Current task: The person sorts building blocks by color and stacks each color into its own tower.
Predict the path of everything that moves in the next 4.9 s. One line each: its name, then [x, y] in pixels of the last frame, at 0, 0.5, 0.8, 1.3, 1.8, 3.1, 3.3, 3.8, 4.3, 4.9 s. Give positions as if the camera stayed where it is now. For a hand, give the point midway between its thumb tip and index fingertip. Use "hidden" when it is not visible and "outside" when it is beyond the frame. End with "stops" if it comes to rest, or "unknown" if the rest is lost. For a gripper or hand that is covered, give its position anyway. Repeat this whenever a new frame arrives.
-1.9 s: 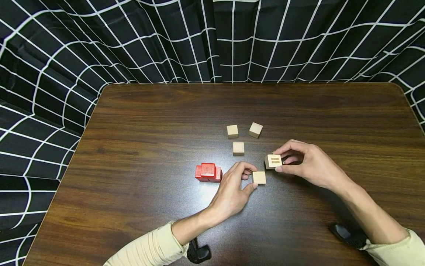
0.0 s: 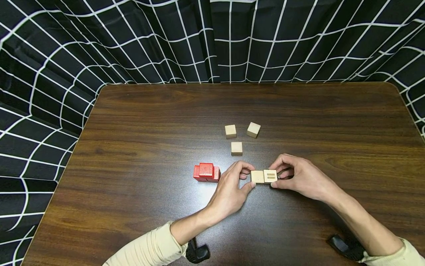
right hand: [275, 179] [275, 180] [275, 180] [273, 179] [271, 163] [266, 129] [263, 126] [260, 126] [259, 127] [260, 130]

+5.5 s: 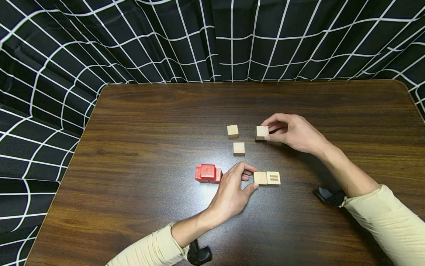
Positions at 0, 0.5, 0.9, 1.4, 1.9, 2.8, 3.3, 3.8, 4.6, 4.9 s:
plain wooden block: [262, 133] [265, 143] [266, 154] [266, 167] [263, 175] stops
right hand: [268, 132] [273, 142] [274, 155] [273, 168] [272, 175] [270, 178] [270, 178] [269, 167] [256, 146] [252, 146]

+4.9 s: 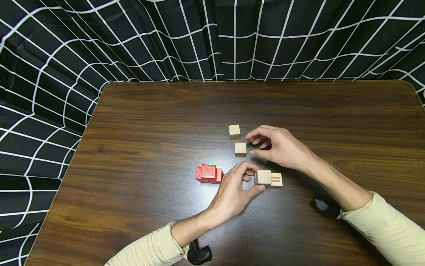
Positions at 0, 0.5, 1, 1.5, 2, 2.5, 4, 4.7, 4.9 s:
plain wooden block: [240, 149] [240, 149] [240, 149] [241, 149] [251, 147] [262, 149] [278, 162] [280, 173] [279, 175]
right hand: [254, 146] [249, 147] [247, 148] [248, 148] [258, 146] [269, 148] [287, 163] [288, 173] [286, 176]

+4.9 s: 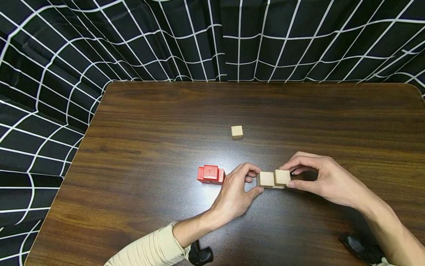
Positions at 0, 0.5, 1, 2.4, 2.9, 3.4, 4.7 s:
right hand: [290, 178] [288, 180] [287, 181] [277, 153] [269, 139] [258, 134] [242, 131]

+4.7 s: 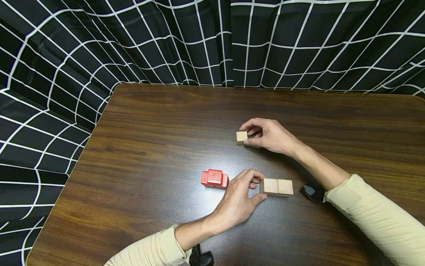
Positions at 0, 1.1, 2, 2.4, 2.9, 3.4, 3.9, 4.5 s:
plain wooden block: [242, 137] [256, 142] [272, 153] [277, 162] [281, 172] [283, 179] [283, 183] [283, 184]
right hand: [247, 136] [262, 142] [279, 152] [285, 162] [290, 173] [291, 182] [290, 187] [289, 185]

